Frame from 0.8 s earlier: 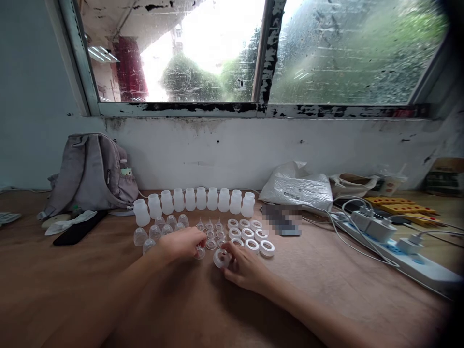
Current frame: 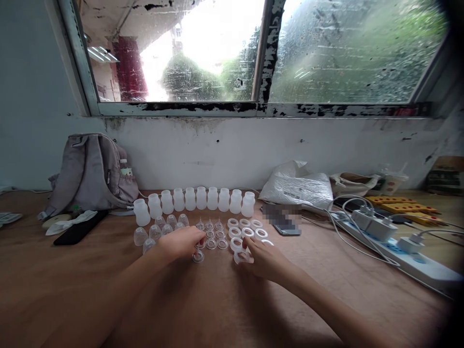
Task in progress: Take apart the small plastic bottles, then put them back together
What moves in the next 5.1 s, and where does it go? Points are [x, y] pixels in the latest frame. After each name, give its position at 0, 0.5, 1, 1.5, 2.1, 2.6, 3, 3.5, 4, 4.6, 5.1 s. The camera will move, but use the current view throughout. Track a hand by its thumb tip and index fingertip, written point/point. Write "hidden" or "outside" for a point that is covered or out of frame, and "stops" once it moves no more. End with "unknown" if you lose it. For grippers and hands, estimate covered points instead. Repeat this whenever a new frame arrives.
white plastic screw ring: [243, 257] [242, 259] [242, 260] [242, 260] [242, 260] [242, 260] [242, 260] [227, 265] [223, 247] [218, 269] [219, 270]
white plastic screw ring: [251, 247] [251, 247] [251, 247] [251, 247] [251, 247] [251, 247] [248, 249] [245, 252] [240, 256] [244, 258] [244, 258]
clear silicone nipple: hidden [199, 244] [199, 244] [199, 244] [200, 242] [198, 234] [199, 240] [209, 256] [218, 273] stops
left hand: [194, 251]/[201, 247] [187, 238]/[191, 234] [173, 228]/[175, 222] [185, 224]/[182, 224] [200, 239]/[200, 239] [198, 226]/[195, 229] [204, 232]/[196, 235] [212, 247]/[208, 250] [215, 258]/[212, 254] [207, 271]/[211, 271] [216, 271]/[219, 265]
right hand: [242, 264]/[244, 251] [245, 267]/[244, 253] [246, 233]/[247, 237] [249, 235]/[248, 237] [251, 246]/[244, 243] [253, 250]/[250, 247] [242, 245]/[240, 244] [227, 271]/[228, 268] [229, 255]/[229, 252] [221, 280]/[216, 263] [223, 280]/[220, 262]

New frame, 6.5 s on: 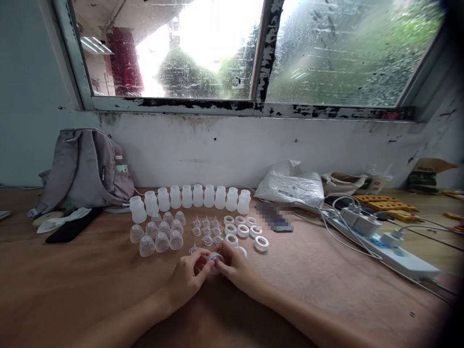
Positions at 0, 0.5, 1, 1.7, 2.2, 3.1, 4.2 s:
white plastic screw ring: [215, 259] [214, 263] [213, 264] [213, 264] [213, 263] [202, 258] [212, 240]
clear silicone nipple: [215, 261] [215, 267] [215, 268] [214, 268] [214, 267] [208, 259] [220, 240]
left hand: [213, 262]/[215, 259] [211, 267]/[212, 268] [210, 271]/[211, 271] [208, 272]/[208, 272] [209, 268]/[207, 270] [204, 249]/[205, 253] [156, 203]/[148, 194]
right hand: [216, 260]/[217, 258] [216, 266]/[215, 258] [216, 267]/[213, 259] [216, 268]/[213, 260] [216, 265]/[213, 261] [213, 254]/[211, 267] [224, 239]/[226, 243]

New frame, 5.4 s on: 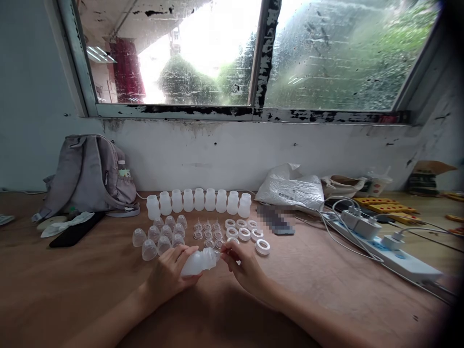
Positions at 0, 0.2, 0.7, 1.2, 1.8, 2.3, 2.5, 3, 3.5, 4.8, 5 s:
white plastic screw ring: [210, 258] [209, 259] [209, 262] [208, 264] [211, 261] [216, 264] [217, 264] [208, 253] [206, 239] [197, 265] [200, 270]
clear silicone nipple: [216, 255] [216, 256] [216, 259] [215, 262] [217, 259] [223, 260] [224, 260] [208, 249] [199, 233] [189, 263] [192, 268]
frosted plastic bottle body: [194, 264] [193, 264] [193, 267] [194, 269] [196, 268] [202, 272] [203, 274] [208, 267] [221, 256] [219, 270] [223, 275]
clear domed bottle cap: [178, 242] [178, 242] [178, 242] [178, 242] [178, 242] [178, 242] [178, 242] [178, 242] [178, 234] [185, 262] [190, 268]
left hand: [198, 270]/[199, 250] [198, 272]/[198, 252] [200, 275]/[199, 254] [201, 278]/[200, 256] [204, 277]/[204, 257] [211, 285]/[209, 263] [211, 285]/[209, 263] [200, 271]/[207, 250] [176, 236]/[175, 229] [186, 265]/[191, 254] [193, 276]/[193, 258]
right hand: [224, 254]/[224, 257] [222, 254]/[222, 256] [221, 254]/[226, 264] [219, 259]/[223, 267] [219, 262]/[218, 260] [213, 271]/[212, 259] [212, 272]/[214, 260] [207, 285]/[205, 257] [220, 257]/[219, 244] [220, 277]/[214, 260] [223, 277]/[216, 263]

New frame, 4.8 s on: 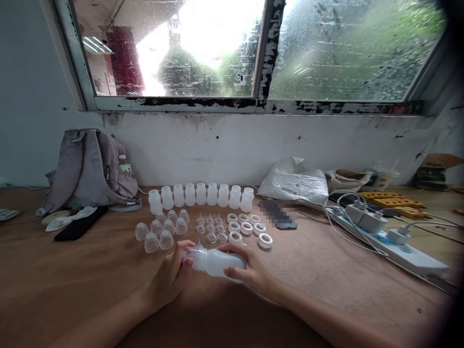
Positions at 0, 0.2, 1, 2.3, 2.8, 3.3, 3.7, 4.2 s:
white plastic screw ring: [200, 258] [204, 264] [205, 268] [214, 241] [173, 197] [140, 197] stops
clear silicone nipple: [193, 256] [196, 262] [197, 267] [214, 234] [170, 191] [139, 190] stops
frosted plastic bottle body: [223, 264] [227, 268] [228, 274] [214, 259] [181, 215] [143, 209] stops
clear domed bottle cap: [188, 255] [193, 262] [198, 267] [214, 236] [171, 192] [139, 191] stops
left hand: [190, 258]/[194, 248] [197, 269]/[196, 251] [203, 280]/[200, 256] [218, 265]/[215, 240] [184, 217]/[177, 203] [148, 202]/[139, 196] [149, 206]/[137, 197] [177, 220]/[177, 213]
right hand: [224, 270]/[218, 254] [227, 270]/[220, 256] [228, 262]/[222, 262] [218, 270]/[217, 247] [222, 266]/[218, 249] [222, 261]/[218, 250] [222, 260]/[217, 250] [232, 244]/[229, 239]

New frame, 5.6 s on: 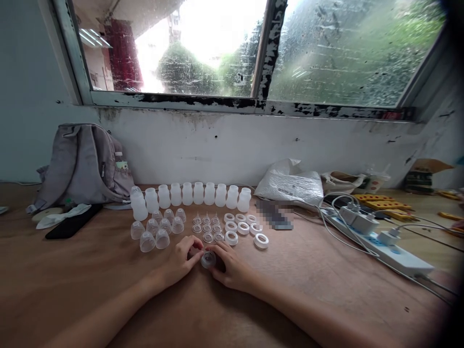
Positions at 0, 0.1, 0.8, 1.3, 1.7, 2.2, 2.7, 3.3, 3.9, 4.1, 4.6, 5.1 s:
white plastic screw ring: [208, 260] [209, 260] [209, 261] [207, 266] [206, 267] [207, 266] [209, 264] [209, 265] [212, 253] [219, 241] [220, 241] [226, 239]
clear silicone nipple: [207, 258] [208, 258] [209, 259] [206, 261] [206, 264] [207, 262] [209, 259] [208, 260] [214, 249] [221, 238] [224, 238] [232, 236]
frosted plastic bottle body: [152, 200] [152, 200] [152, 200] [152, 200] [152, 200] [152, 200] [152, 200] [152, 201] [181, 204] [199, 247] stops
left hand: [203, 251]/[203, 250] [203, 252]/[204, 252] [207, 254]/[207, 255] [204, 253]/[205, 258] [203, 254]/[203, 260] [205, 253]/[205, 257] [194, 233]/[195, 234] [153, 191]/[152, 193] [174, 199]/[177, 199] [189, 231]/[196, 231] [205, 263]/[198, 234] [202, 261]/[199, 239]
right hand: [215, 270]/[205, 253] [215, 270]/[205, 253] [214, 271]/[205, 254] [212, 275]/[204, 257] [210, 278]/[205, 262] [211, 277]/[206, 261] [212, 274]/[208, 256] [212, 277]/[208, 258] [215, 260]/[213, 247] [220, 247]/[220, 236] [222, 246]/[221, 236] [228, 247]/[228, 230]

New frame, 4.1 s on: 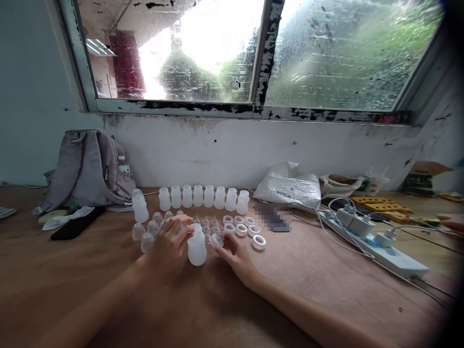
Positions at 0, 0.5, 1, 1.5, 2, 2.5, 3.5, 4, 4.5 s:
white plastic screw ring: [216, 241] [217, 241] [222, 239] [216, 241] [215, 244] [214, 246] [215, 252] [219, 256] [218, 256]
clear silicone nipple: [218, 238] [221, 238] [228, 236] [223, 240] [222, 242] [221, 244] [223, 252] [225, 256] [226, 254]
frosted plastic bottle body: [196, 246] [196, 248] [198, 249] [196, 250] [194, 251] [194, 253] [195, 255] [199, 261] [198, 260]
left hand: [188, 231]/[194, 231] [202, 261]/[196, 235] [200, 260]/[197, 239] [198, 258]/[196, 241] [197, 254]/[196, 244] [196, 248]/[196, 249] [198, 259]/[197, 248] [201, 272]/[200, 253] [204, 267]/[200, 257]
right hand: [217, 246]/[217, 237] [219, 245]/[218, 236] [224, 246]/[224, 230] [220, 251]/[219, 235] [225, 244]/[222, 238] [224, 247]/[221, 242] [217, 262]/[213, 244] [217, 244]/[217, 260] [217, 255]/[217, 252]

